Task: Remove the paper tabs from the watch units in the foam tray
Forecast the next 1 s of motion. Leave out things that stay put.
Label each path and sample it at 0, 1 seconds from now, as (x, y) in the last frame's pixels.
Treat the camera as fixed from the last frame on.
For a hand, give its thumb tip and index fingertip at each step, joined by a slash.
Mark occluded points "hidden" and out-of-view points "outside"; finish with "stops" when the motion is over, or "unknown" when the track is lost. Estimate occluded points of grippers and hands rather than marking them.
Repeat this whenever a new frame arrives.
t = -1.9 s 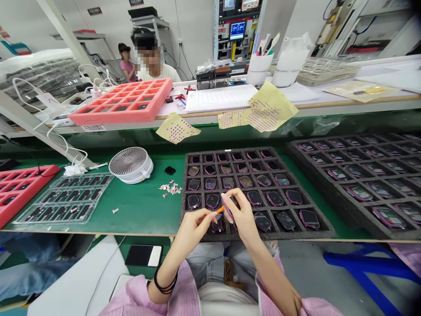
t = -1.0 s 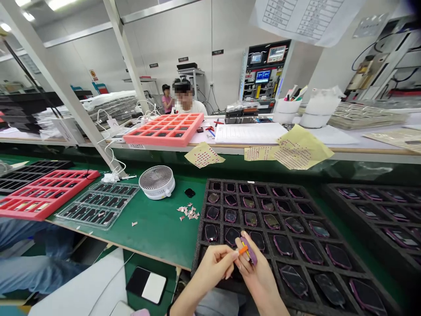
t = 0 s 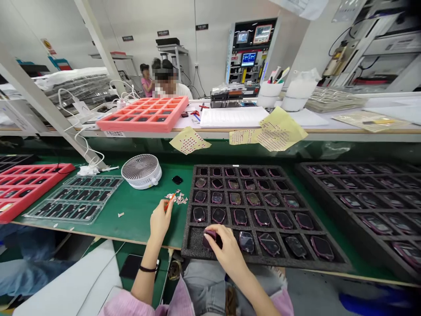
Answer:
purple watch unit: (210, 238) (222, 231)
right hand: (206, 234)/(205, 233) (236, 245)/(237, 219)

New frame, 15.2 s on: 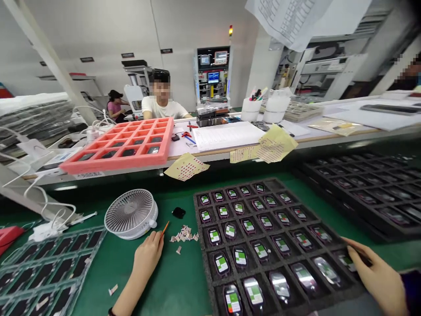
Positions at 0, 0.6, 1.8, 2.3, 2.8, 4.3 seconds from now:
orange stick tool: (164, 231) (163, 228) (257, 250) (225, 186) hidden (261, 197)
black foam tray of lit watches: (266, 241) (253, 239) (266, 229) stops
purple watch unit with lit screen: (205, 199) (205, 199) (205, 199) (202, 193) (202, 192) (232, 195)
purple watch unit with lit screen: (218, 196) (218, 196) (218, 196) (218, 196) hidden (244, 198)
left hand: (161, 236)/(161, 236) (161, 236)/(161, 230) (256, 257)/(256, 258) (203, 197)/(203, 190) (205, 194)/(203, 188) (238, 192)/(235, 189)
right hand: (349, 249)/(341, 241) (343, 242)/(337, 235) (255, 264)/(239, 226) (223, 187)/(219, 186) unknown

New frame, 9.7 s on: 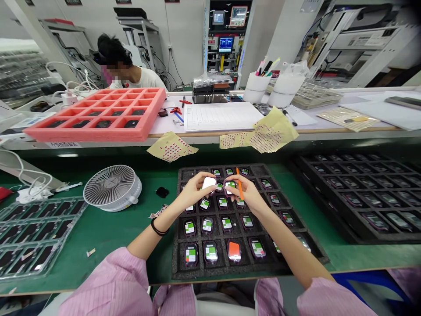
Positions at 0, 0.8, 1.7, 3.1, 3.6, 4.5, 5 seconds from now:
orange stick tool: (239, 185) (238, 185) (239, 185) (240, 191) (242, 186) (273, 186) (274, 188)
purple watch unit with lit screen: (209, 184) (211, 185) (212, 184) (218, 193) (223, 190) (218, 184) (218, 186)
left hand: (219, 187)/(215, 180) (217, 181)/(217, 179) (220, 193)/(217, 176) (222, 199)/(229, 181) (228, 196)/(235, 180) (225, 195)/(225, 174) (224, 196)/(226, 176)
right hand: (224, 188)/(226, 181) (226, 187)/(225, 179) (224, 190)/(225, 180) (226, 194)/(218, 182) (228, 192)/(221, 176) (265, 174)/(243, 185) (268, 176)/(244, 189)

